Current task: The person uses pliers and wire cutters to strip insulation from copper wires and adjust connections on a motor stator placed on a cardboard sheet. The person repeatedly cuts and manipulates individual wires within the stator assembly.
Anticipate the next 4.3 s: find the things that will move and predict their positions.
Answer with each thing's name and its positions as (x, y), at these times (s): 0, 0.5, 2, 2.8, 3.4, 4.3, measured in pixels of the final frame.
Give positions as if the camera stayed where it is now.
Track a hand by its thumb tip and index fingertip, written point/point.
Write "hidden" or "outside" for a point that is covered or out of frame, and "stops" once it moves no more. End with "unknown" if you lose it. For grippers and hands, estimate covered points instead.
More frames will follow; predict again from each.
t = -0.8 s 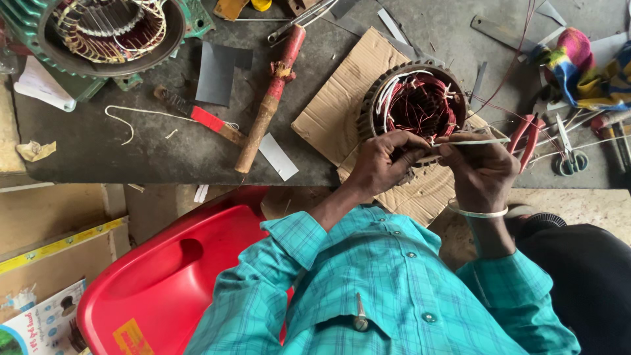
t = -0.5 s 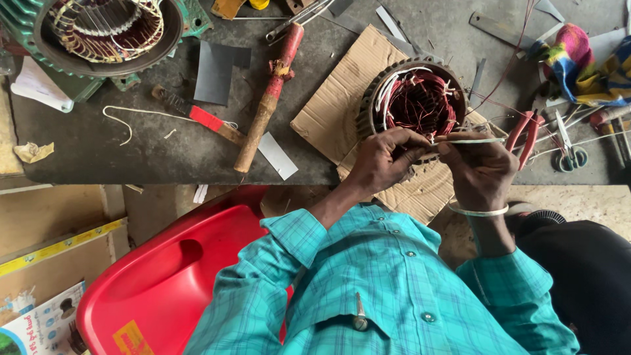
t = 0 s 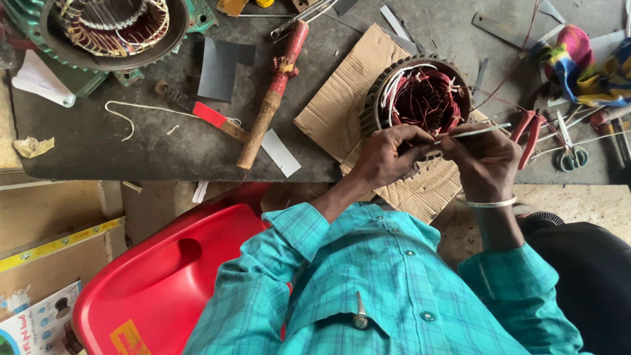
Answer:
white insulation sleeve: (474, 132) (460, 136) (446, 134) hidden hidden hidden
left hand: (431, 148)/(433, 140) (421, 150)/(421, 142) (416, 147)/(421, 135) (447, 137)/(440, 132) (439, 117)/(428, 116) (463, 199)/(459, 195)
right hand: (445, 141)/(451, 134) (431, 146)/(435, 140) (422, 145)/(423, 144) (417, 150)/(420, 146) (404, 152)/(411, 138) (548, 171)/(558, 163)

